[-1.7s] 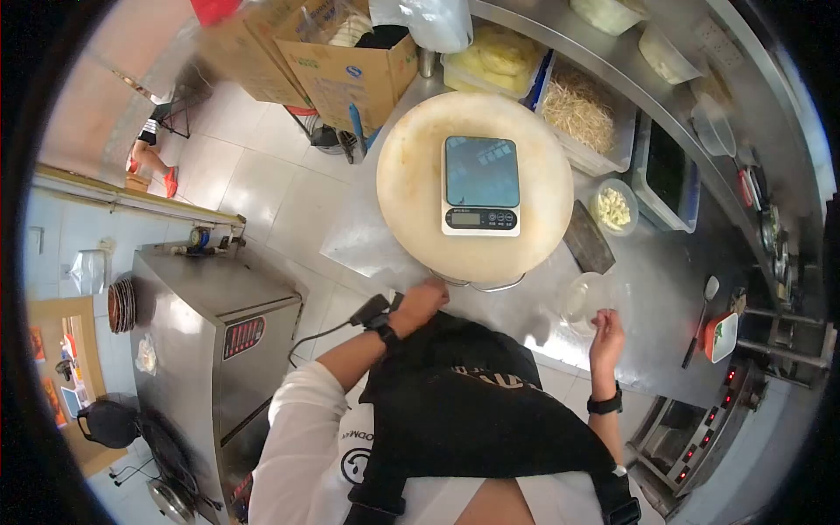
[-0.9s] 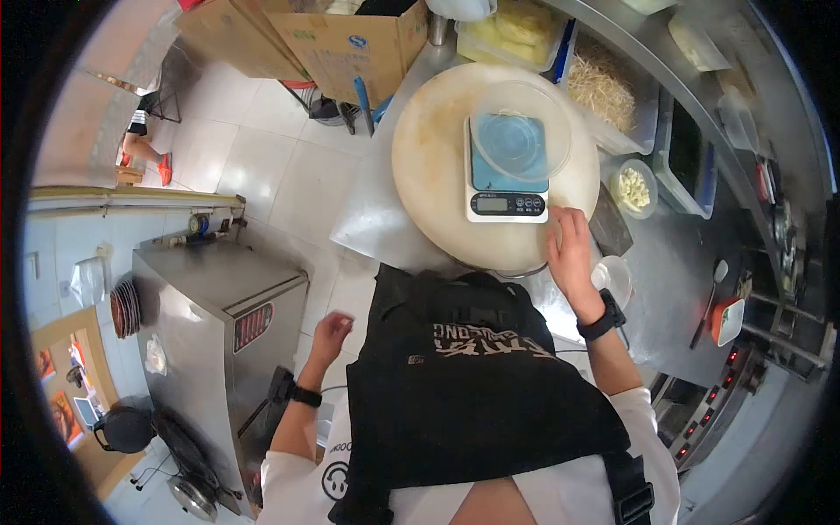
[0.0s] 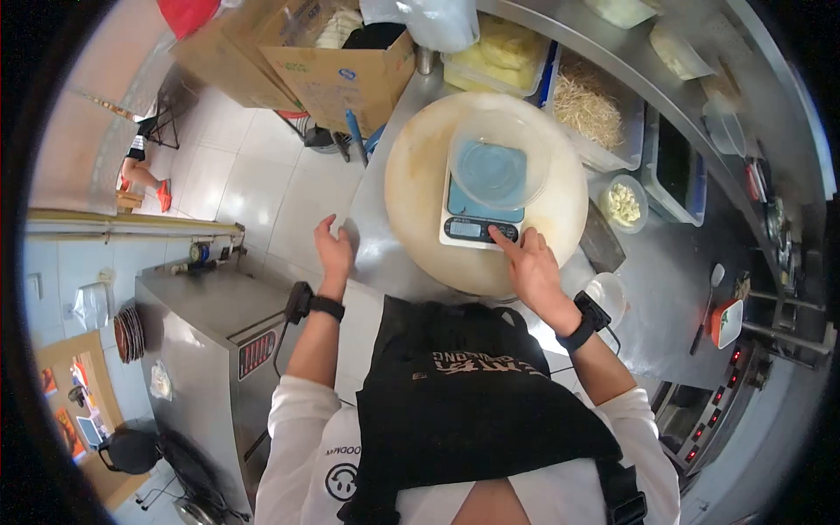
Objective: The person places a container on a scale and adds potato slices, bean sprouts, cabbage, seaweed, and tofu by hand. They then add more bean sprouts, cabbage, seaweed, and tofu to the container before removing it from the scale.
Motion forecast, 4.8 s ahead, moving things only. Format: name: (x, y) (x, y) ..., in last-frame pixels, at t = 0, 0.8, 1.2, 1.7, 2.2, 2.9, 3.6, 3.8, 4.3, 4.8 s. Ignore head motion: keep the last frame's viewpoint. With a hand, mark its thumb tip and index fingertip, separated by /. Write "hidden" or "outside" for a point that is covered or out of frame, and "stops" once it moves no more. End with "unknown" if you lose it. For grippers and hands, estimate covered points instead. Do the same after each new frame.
handful of potato slices: hidden hidden (511, 58) (545, 53) (611, 106) (484, 172) stops
handful of bean sprouts: hidden hidden hidden hidden hidden hidden (600, 119) (620, 118) (631, 128) (621, 121)
left hand: (336, 230)/(331, 217) (344, 215)/(345, 217) stops
right hand: (518, 260)/(497, 233) (496, 60)/(502, 42) (504, 49)/(507, 51) (534, 47)/(526, 45) (608, 102)/(603, 96) (567, 114)/(550, 110) (593, 131)/(600, 112) (620, 112)/(623, 109) (641, 123)/(635, 120) (633, 118)/(624, 114)

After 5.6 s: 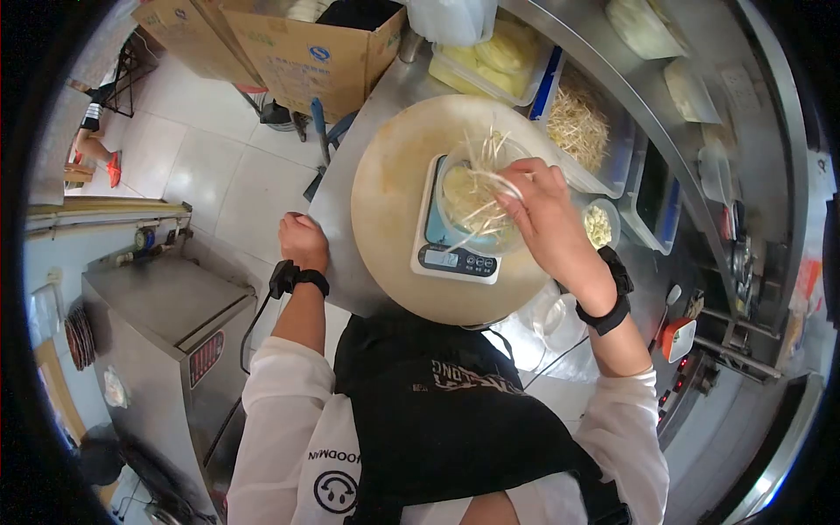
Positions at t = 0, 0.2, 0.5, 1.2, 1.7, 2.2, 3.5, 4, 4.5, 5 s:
clear plastic bowl: (480, 192) (480, 192) (480, 192) (491, 190) (495, 193) (498, 194) (486, 195) stops
handful of pale cabbage pieces: hidden hidden hidden hidden (580, 223) (610, 220) (467, 187) stops
bunch of green seaweed strips: hidden hidden hidden hidden hidden hidden hidden hidden (645, 204) (670, 210)
left hand: (300, 217)/(299, 218) (310, 212)/(311, 200) (451, 141)/(450, 132) (519, 245)/(552, 203) (518, 235)/(554, 203) (469, 260)/(480, 228) (464, 205)/(498, 173) (517, 230)/(561, 187) (553, 245)/(570, 193) (523, 227)/(517, 173)
right hand: (506, 201)/(500, 181) (536, 177)/(529, 169) (566, 155)/(548, 170) (611, 212)/(610, 205) (585, 231)/(594, 210) (616, 229)/(619, 221) (648, 221)/(648, 216) (642, 207)/(642, 202) (635, 206)/(635, 195) (666, 206)/(665, 209)

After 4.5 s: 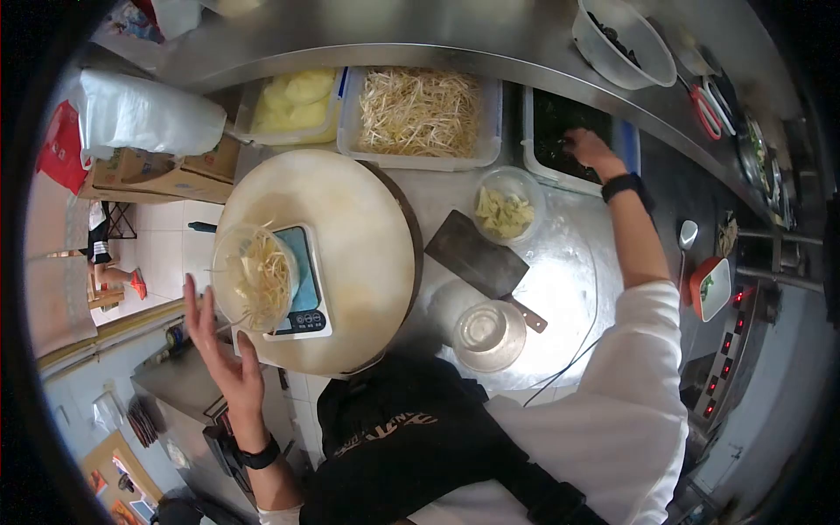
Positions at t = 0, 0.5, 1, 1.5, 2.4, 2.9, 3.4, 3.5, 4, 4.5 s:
bunch of green seaweed strips: (567, 142) (585, 135) (407, 193) (243, 280) (253, 277) stops
left hand: (236, 327)/(208, 286) (246, 306)/(223, 263) (196, 334)/(186, 311) (232, 345)/(210, 316) (377, 483)/(385, 479) outside outside outside outside outside
right hand: (565, 149)/(565, 134) (591, 133)/(594, 136) (388, 138)/(411, 188) (233, 296)/(233, 274) (502, 488)/(507, 490) outside outside outside outside outside

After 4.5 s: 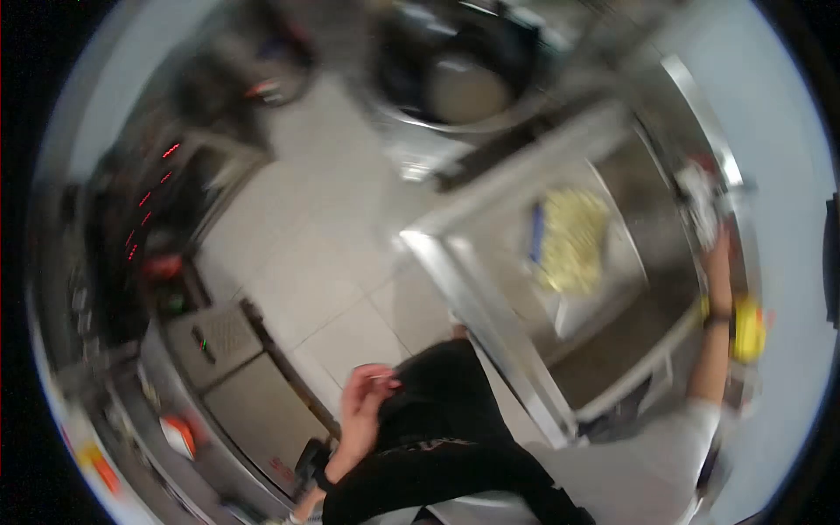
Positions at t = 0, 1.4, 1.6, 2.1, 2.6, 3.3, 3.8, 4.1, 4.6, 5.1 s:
left hand: (382, 382)/(386, 370) outside outside outside outside outside outside stops
right hand: (707, 244)/(718, 221) outside outside outside outside outside outside outside outside outside

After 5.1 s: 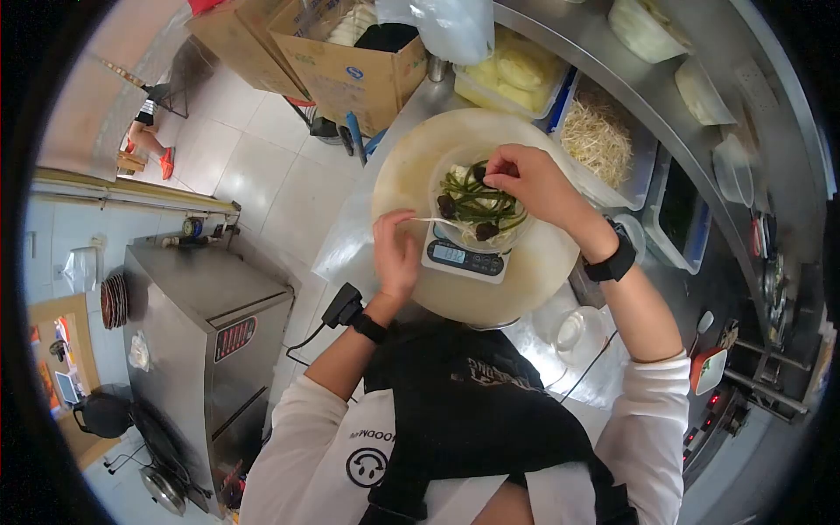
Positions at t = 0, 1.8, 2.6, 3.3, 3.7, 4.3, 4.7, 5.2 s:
bunch of yellow tofu skin strips: hidden hidden hidden (513, 170) (469, 196) stops

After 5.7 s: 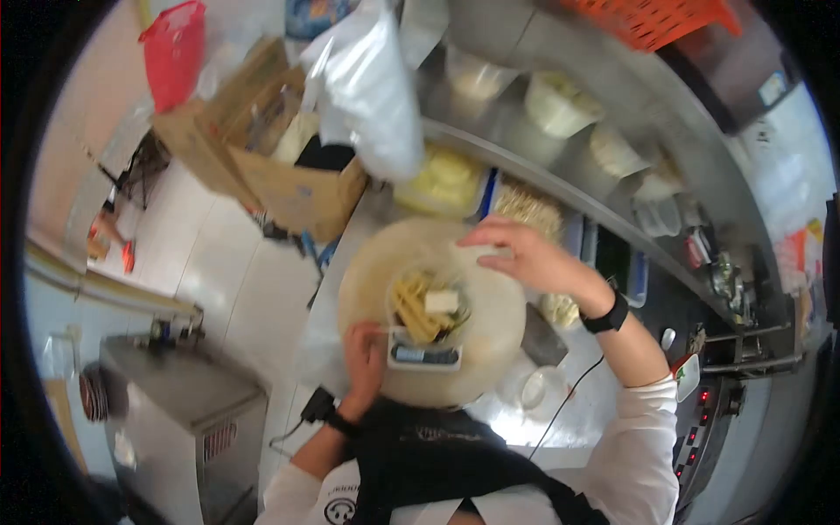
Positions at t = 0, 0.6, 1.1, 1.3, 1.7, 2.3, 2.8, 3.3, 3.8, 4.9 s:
pale green vegetable slices: hidden hidden hidden (556, 79) (550, 75) (465, 279) (430, 309) stops
left hand: (373, 344)/(376, 332) (375, 340)/(375, 332) (378, 338)/(376, 332) (379, 338)/(378, 330) (381, 336)/(380, 330) (370, 340)/(375, 328) (408, 327)/(418, 303) (414, 307)/(422, 282) (362, 328)/(368, 310) (364, 322)/(370, 312)
right hand: (481, 259)/(466, 244) (557, 83)/(560, 71) (557, 77)/(554, 71) (555, 78)/(552, 68) (550, 71)/(554, 70) (462, 276)/(460, 260) (432, 288)/(431, 266) (496, 58)/(504, 56) (496, 79)/(504, 76) (439, 273)/(442, 245)

